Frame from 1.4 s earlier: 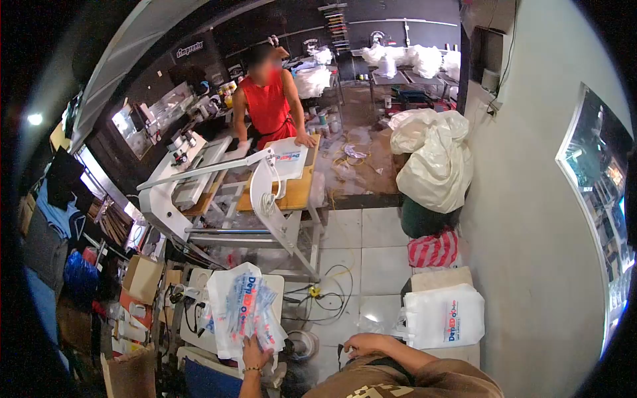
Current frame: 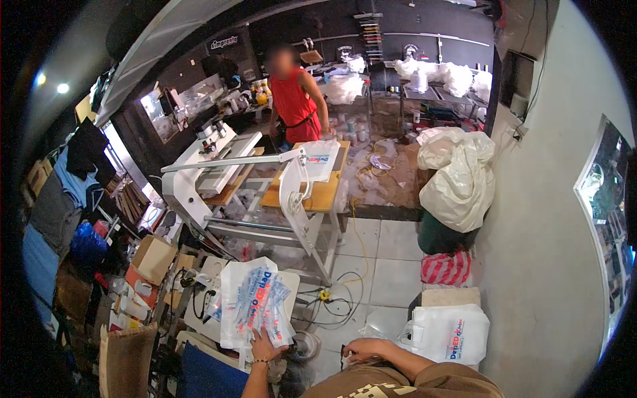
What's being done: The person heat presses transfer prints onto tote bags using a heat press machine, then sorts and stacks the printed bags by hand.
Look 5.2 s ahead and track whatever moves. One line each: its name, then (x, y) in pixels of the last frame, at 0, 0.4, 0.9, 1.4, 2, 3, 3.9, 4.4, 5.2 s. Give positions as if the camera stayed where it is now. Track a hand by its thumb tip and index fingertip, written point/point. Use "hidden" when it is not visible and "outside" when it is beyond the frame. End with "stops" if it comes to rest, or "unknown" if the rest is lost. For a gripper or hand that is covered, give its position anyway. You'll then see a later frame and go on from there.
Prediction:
left hand: (287, 346)/(260, 324) (285, 338)/(260, 324) (288, 335)/(260, 325) (278, 322)/(255, 311) (309, 295)/(301, 298) (392, 211)/(389, 216) (392, 210)/(388, 214) (378, 216)/(375, 221) (277, 281)/(275, 286)
right hand: (348, 361)/(344, 353) (349, 359)/(345, 352) (354, 360)/(351, 354) (347, 376)/(348, 369) (396, 268)/(395, 265) (453, 179)/(457, 181) (437, 166)/(442, 176) (406, 172)/(408, 175) (380, 206)/(379, 209)

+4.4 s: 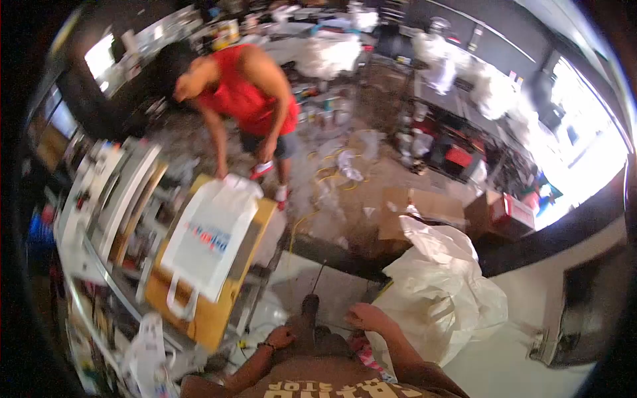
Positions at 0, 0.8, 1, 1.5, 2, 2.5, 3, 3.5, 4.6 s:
blue and red logo transfer sheet: (163, 391) (163, 391) (163, 391) (163, 391) outside outside hidden hidden hidden
left hand: (293, 334)/(289, 336) (174, 397)/(173, 397) (160, 393)/(147, 390) (162, 393)/(152, 385) outside/(138, 396) outside unknown
right hand: (346, 319)/(352, 313) (278, 382)/(279, 376) (260, 389)/(261, 382) outside/(236, 397) outside outside unknown

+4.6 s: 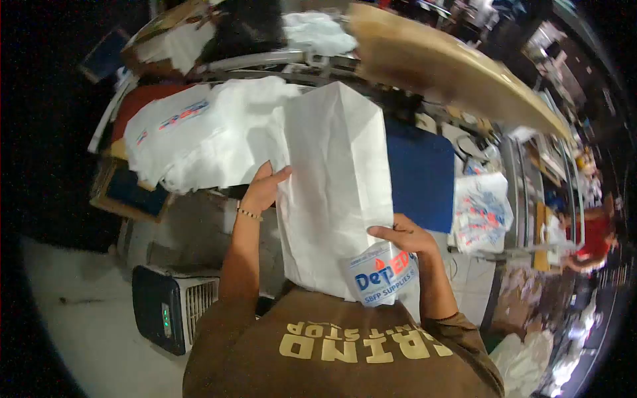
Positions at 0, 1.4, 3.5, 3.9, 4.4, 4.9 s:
heat press upper platen with handle: (453, 70) (453, 70) (419, 80) (465, 212) (430, 199) (418, 194)
white tote bag: (333, 189) (384, 182) stops
blue and red logo transfer sheet: (383, 271) (436, 218) (421, 185) hidden hidden hidden
left hand: (289, 166)/(290, 155) (424, 219)/(423, 214) unknown
right hand: (372, 225)/(362, 225) (449, 214)/(448, 218) (457, 218)/(462, 212) (511, 240)/(512, 234) (434, 262)/(432, 251) (434, 255)/(428, 247)

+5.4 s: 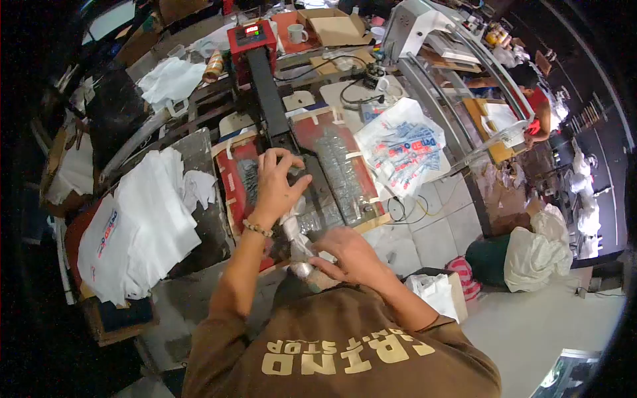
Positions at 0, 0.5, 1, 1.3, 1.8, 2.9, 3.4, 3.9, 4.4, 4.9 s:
heat press upper platen with handle: (299, 181) (305, 176) (304, 175) (302, 177) (302, 178) (303, 183) (289, 133) (274, 77) (255, 59) (255, 59)
white tote bag: (287, 184) (287, 184) (287, 184) (287, 184) (287, 184) (287, 184) (287, 184) (298, 180) (106, 221) (104, 250)
blue and red logo transfer sheet: (298, 176) (298, 176) (298, 176) (298, 176) (298, 176) (298, 176) (298, 176) (298, 176) (102, 217) (100, 236)
left hand: (301, 173)/(295, 163) (303, 171)/(297, 163) (302, 171)/(297, 165) (303, 172)/(298, 165) (302, 171)/(298, 165) (296, 162)/(271, 155) unknown
right hand: (315, 257)/(320, 246) (321, 262)/(323, 250) (321, 265)/(320, 253) (320, 263)/(322, 254) (320, 264)/(323, 255) (317, 298)/(323, 267) unknown

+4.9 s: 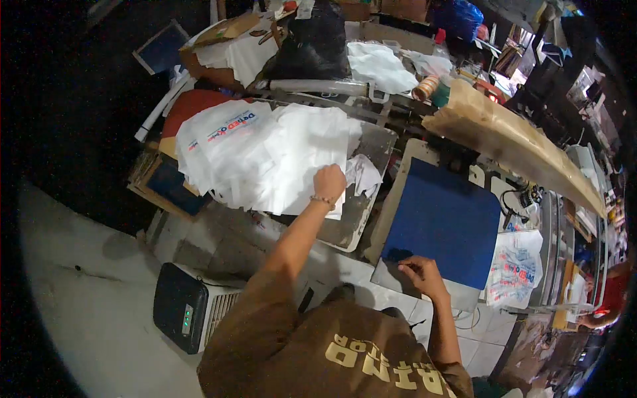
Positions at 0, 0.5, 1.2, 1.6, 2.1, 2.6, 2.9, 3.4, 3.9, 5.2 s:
white tote bag: (311, 157) (300, 156) (389, 221) (428, 266) (439, 236) (439, 240) (446, 240) stops
blue and red logo transfer sheet: hidden hidden hidden hidden hidden (521, 279) (522, 275) (521, 276) (533, 275) hidden
left hand: (340, 174)/(333, 172) (310, 156)/(297, 167) (403, 276)/(406, 268) (392, 237)/(387, 222) (427, 202)/(420, 189) (432, 213)/(429, 198) (457, 256)/(461, 233) (456, 256)/(460, 233) (478, 262)/(477, 236) unknown
right hand: (402, 265)/(404, 262) (398, 274)/(399, 273) (424, 265)/(408, 256) (454, 298)/(440, 289) (470, 314)/(443, 306) (495, 280)/(506, 275) (500, 272)/(515, 269) (513, 274)/(511, 277) (516, 268)/(519, 267) unknown

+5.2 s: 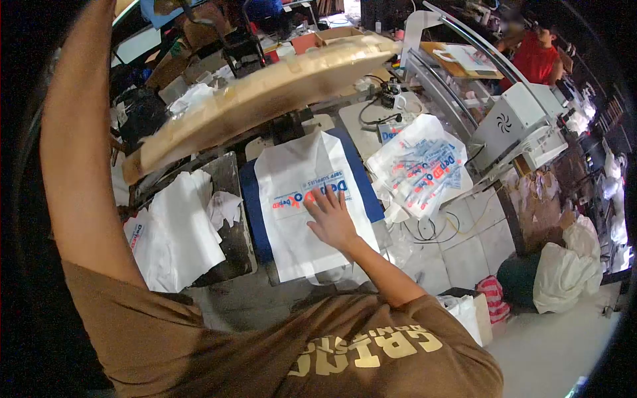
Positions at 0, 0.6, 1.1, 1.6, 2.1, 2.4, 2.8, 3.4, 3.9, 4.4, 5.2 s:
heat press upper platen with handle: hidden (323, 218) (309, 217) (305, 223) (290, 231) (293, 219) (300, 219) (305, 214) (310, 214) (309, 215) (295, 224)

